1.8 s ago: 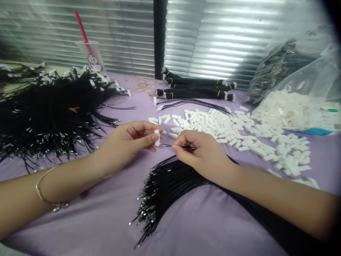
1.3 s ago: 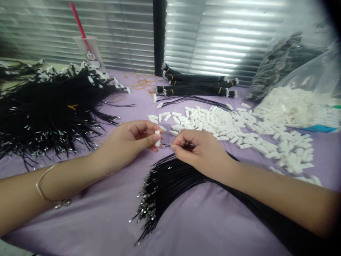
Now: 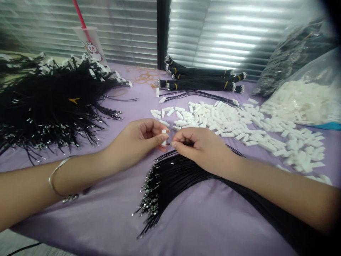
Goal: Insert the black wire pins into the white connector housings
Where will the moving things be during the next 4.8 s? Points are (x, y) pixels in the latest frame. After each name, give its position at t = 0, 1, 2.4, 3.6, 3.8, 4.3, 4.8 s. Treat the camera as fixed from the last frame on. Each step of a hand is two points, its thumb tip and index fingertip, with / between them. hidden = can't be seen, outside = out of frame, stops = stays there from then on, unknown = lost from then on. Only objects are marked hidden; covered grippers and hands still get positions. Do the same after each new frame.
white connector housing: (164, 137) (159, 132) (162, 134) (160, 129) stops
pair of black wires: (169, 144) (169, 138) (170, 140) (166, 134) (166, 135) (167, 135) (172, 139)
pair of black wires: hidden hidden hidden hidden (168, 157) (167, 139) (173, 129)
left hand: (172, 136)/(169, 136) (165, 129)/(165, 128) (168, 132)/(167, 129) (167, 129)/(164, 126) (166, 127)/(164, 126) (166, 128)/(166, 128) (164, 127)/(169, 127)
right hand: (175, 145)/(175, 151) (177, 138)/(175, 135) (177, 140)/(176, 141) (171, 150)/(168, 149) (171, 156)/(171, 158) (174, 141)/(170, 142) (179, 132)/(182, 140)

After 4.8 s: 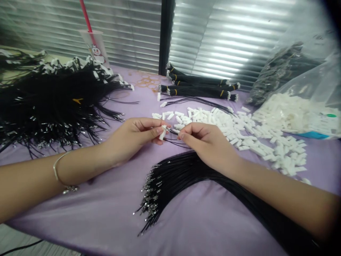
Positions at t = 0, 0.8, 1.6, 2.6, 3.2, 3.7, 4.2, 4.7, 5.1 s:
white connector housing: (163, 133) (163, 134) (163, 137) (164, 139) (164, 142) (161, 136) (163, 138) (164, 141) (162, 132)
pair of black wires: (173, 142) (177, 144) (177, 146) (175, 147) (176, 149) (177, 145) (177, 148) (175, 150) (180, 143)
pair of black wires: (174, 132) (178, 132) (178, 136) (175, 136) (175, 139) (177, 133) (176, 138) (174, 139) (181, 132)
left hand: (167, 130)/(170, 130) (168, 133)/(172, 132) (168, 135)/(172, 133) (168, 136)/(172, 134) (170, 140)/(173, 139) (167, 132)/(170, 131) (168, 135)/(172, 132) (170, 138)/(174, 136) (166, 128)/(170, 127)
right hand: (179, 135)/(182, 143) (182, 138)/(183, 141) (184, 143)/(184, 146) (181, 142)/(182, 146) (179, 143)/(178, 147) (182, 136)/(180, 138) (183, 144)/(182, 146) (182, 143)/(181, 147) (181, 151)/(184, 149)

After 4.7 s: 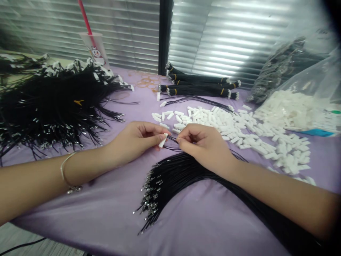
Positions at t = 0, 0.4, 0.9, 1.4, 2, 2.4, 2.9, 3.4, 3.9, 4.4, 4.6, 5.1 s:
white connector housing: (163, 140) (161, 132) (240, 100) outside (215, 89) (174, 102) stops
pair of black wires: (173, 149) (176, 142) (244, 100) outside (203, 100) stops
pair of black wires: (173, 139) (177, 132) (244, 90) outside (203, 99) stops
white connector housing: hidden hidden hidden hidden hidden (164, 117) (163, 129) (159, 127) (160, 131) (162, 133) (161, 131) (162, 134)
pair of black wires: hidden hidden hidden hidden hidden hidden hidden (161, 165) (159, 156) (171, 136) (173, 138) (174, 143)
left hand: (170, 137)/(173, 135) (165, 127)/(169, 126) (181, 205)/(195, 166) (183, 210)/(196, 168) (185, 219)/(192, 162) (160, 132)/(159, 117) (164, 125)/(169, 135) (166, 125)/(162, 129) (168, 131)/(163, 133) (169, 133)/(167, 132) (167, 131)/(166, 130) (168, 134)/(168, 133)
right hand: (181, 142)/(181, 146) (180, 151)/(183, 148) unknown

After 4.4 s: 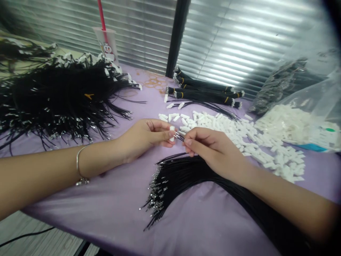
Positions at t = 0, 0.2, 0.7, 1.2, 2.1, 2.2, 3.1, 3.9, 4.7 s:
white connector housing: (172, 134) (172, 132) (174, 135) (174, 138) (174, 142) (174, 143) (174, 146) (174, 143) (173, 141)
pair of black wires: (181, 138) (182, 140) (182, 144) (181, 147) (180, 150) (180, 151) (179, 152) (176, 150) (177, 148)
left hand: (180, 135)/(177, 133) (178, 132)/(177, 132) (180, 136)/(178, 135) (180, 139)/(178, 138) (180, 145)/(176, 142) (180, 146)/(177, 143) (180, 147)/(177, 148) (184, 148)/(177, 145) (182, 144)/(177, 142)
right hand: (185, 142)/(187, 151) (188, 144)/(190, 151) (189, 149)/(191, 155) (189, 154)/(191, 159) (189, 157)/(190, 161) (189, 158)/(189, 162) (188, 157)/(190, 161) (183, 152)/(182, 158) (186, 149)/(183, 149)

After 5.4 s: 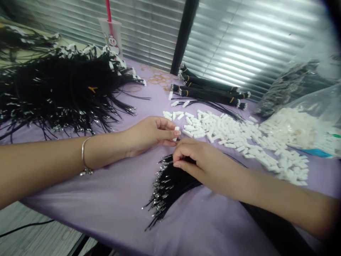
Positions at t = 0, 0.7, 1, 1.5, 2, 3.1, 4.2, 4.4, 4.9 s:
white connector housing: (176, 133) (180, 137) (180, 139) (180, 141) (179, 144) stops
pair of black wires: (180, 140) (190, 146) (189, 147) (187, 149) stops
black wire with metal pin: (172, 163) (188, 136) (188, 136) (187, 139) stops
black wire with metal pin: hidden hidden hidden hidden hidden (179, 158) (187, 142) stops
left hand: (183, 134)/(180, 134) (185, 140)/(186, 140) (184, 141)/(185, 140) (185, 144)/(187, 142) (185, 147)/(186, 147) stops
right hand: (179, 160)/(180, 167) (192, 138)/(193, 145) (194, 139)/(194, 144) (192, 142)/(193, 147) (191, 143)/(189, 147) (186, 156)/(184, 162) (194, 146)/(198, 152) (194, 142)/(196, 148) (193, 140)/(197, 148)

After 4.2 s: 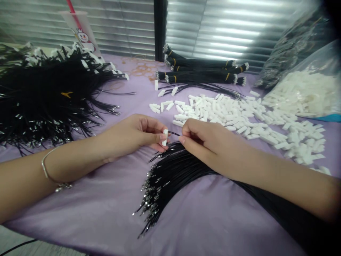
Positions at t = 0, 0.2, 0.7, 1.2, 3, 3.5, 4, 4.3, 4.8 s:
white connector housing: (165, 137) (165, 137) (165, 138) (165, 138) hidden hidden hidden hidden (145, 88)
pair of black wires: (173, 143) (173, 143) (174, 143) (173, 143) hidden hidden outside (243, 41) (191, 83)
black wire with metal pin: (174, 134) (174, 134) (173, 134) (173, 134) hidden hidden outside hidden hidden
black wire with metal pin: (175, 134) (175, 133) (174, 133) (174, 133) hidden hidden outside hidden hidden
left hand: (172, 139)/(173, 139) (172, 140)/(174, 139) (172, 141)/(172, 141) (172, 140)/(172, 141) (191, 198)/(201, 158) (191, 199)/(203, 159) (190, 206)/(201, 158) (186, 197)/(199, 157) (165, 123)/(168, 120)

